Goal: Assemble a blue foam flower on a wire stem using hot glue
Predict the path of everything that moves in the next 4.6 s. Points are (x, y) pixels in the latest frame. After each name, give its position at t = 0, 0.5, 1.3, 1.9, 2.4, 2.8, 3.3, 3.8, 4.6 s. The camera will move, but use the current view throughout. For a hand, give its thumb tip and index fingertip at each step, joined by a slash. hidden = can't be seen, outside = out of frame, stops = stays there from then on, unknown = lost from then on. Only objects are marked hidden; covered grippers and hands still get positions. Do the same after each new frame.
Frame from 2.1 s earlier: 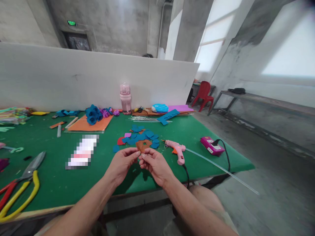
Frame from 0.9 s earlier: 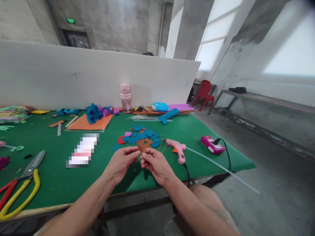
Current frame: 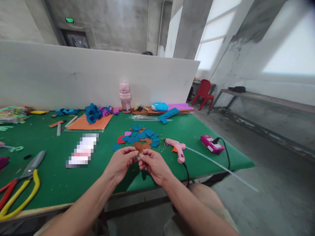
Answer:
left hand: (140, 152)/(138, 152) (139, 151)/(137, 151) (138, 150)/(137, 149) (139, 151)/(138, 153) (139, 152)/(136, 155) (138, 149)/(137, 149) (139, 149)/(139, 150) (139, 150)/(137, 152) (141, 147)/(140, 141)
right hand: (139, 155)/(141, 155) (140, 155)/(141, 153) (140, 154)/(142, 154) (140, 157)/(141, 155) (140, 157)/(141, 157) (140, 154)/(141, 156) (140, 155)/(141, 157) (139, 157)/(139, 159) (147, 150)/(147, 152)

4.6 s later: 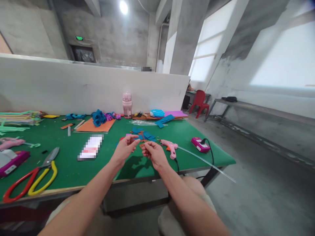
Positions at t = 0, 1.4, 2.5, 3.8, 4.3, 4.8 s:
wire stem with brown foam tip: (142, 140) (138, 151) (143, 151) (144, 148) (145, 150) (146, 151)
left hand: (140, 141)/(139, 138) (142, 151)/(137, 156) (146, 155)/(143, 157) (145, 154)/(144, 155) stops
right hand: (145, 144)/(145, 146) (149, 150)/(149, 151) (144, 155)/(144, 155) (148, 155)/(147, 155) (145, 152)/(145, 152) (151, 151)/(148, 155)

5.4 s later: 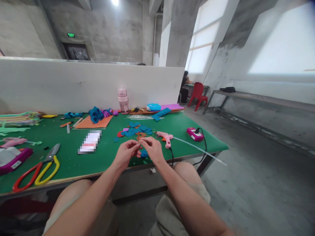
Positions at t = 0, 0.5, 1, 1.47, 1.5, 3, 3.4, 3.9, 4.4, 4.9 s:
right hand: (141, 141)/(139, 140) (140, 142)/(139, 143) (143, 138)/(138, 139) (142, 139)/(138, 142) (143, 139)/(138, 142) (141, 142)/(140, 145) (142, 143)/(138, 146) (136, 148)/(136, 151) (140, 143)/(139, 143) (140, 142)/(138, 143)

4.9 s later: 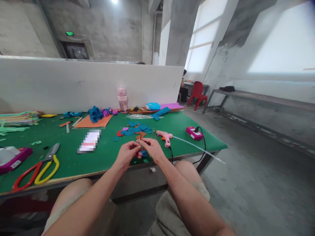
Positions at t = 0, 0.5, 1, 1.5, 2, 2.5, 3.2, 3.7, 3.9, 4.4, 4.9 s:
wire stem with brown foam tip: (140, 140) (141, 140) (141, 140) (141, 141) (142, 141) (142, 141) (142, 142) (142, 141) (142, 140) (118, 128) (126, 128)
left hand: (143, 146)/(140, 148) (143, 147)/(141, 148) (143, 147)/(141, 148) (144, 147)/(141, 149) (145, 148)/(142, 150) (145, 148)/(142, 150) (143, 147)/(142, 148) (145, 148)/(142, 150) (142, 145)/(142, 148) (121, 133)/(122, 135) (128, 132)/(128, 134)
right hand: (140, 141)/(137, 143) (141, 140)/(138, 141) (141, 140)/(137, 142) (140, 140)/(138, 139) (142, 139)/(140, 137) (142, 140)/(140, 138) (147, 134)/(139, 139) (141, 139)/(139, 140) (142, 138)/(139, 139) (147, 144)/(145, 146) (142, 155)/(144, 149)

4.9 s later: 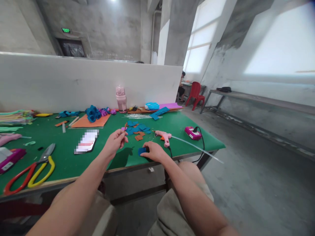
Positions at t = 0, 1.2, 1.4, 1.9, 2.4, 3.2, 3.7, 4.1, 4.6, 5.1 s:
wire stem with brown foam tip: (125, 128) (127, 119) (124, 116) (121, 116) (122, 118) (123, 120) (123, 120) (122, 122) (126, 121) (126, 122)
blue foam petal: (142, 151) (137, 141) (137, 139) (127, 145) stops
left hand: (127, 132)/(127, 134) (128, 124)/(129, 126) (125, 122)/(126, 123) (122, 123)/(123, 124) (121, 124)/(123, 125) unknown

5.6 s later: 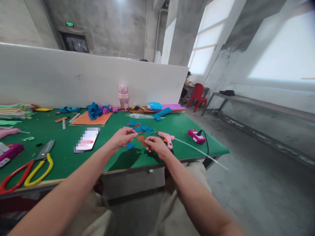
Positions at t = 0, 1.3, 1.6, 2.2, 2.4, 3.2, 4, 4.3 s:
brown foam square: (144, 142) (148, 146) (142, 143) (143, 141) (142, 141) (141, 148) (140, 150) (139, 150)
right hand: (144, 142)/(145, 143) (147, 143)/(148, 145) (142, 143)/(142, 145) (143, 142)/(143, 143) (144, 145)/(145, 144) (171, 139)/(175, 145) (166, 138)/(163, 139) (167, 137)/(161, 139)

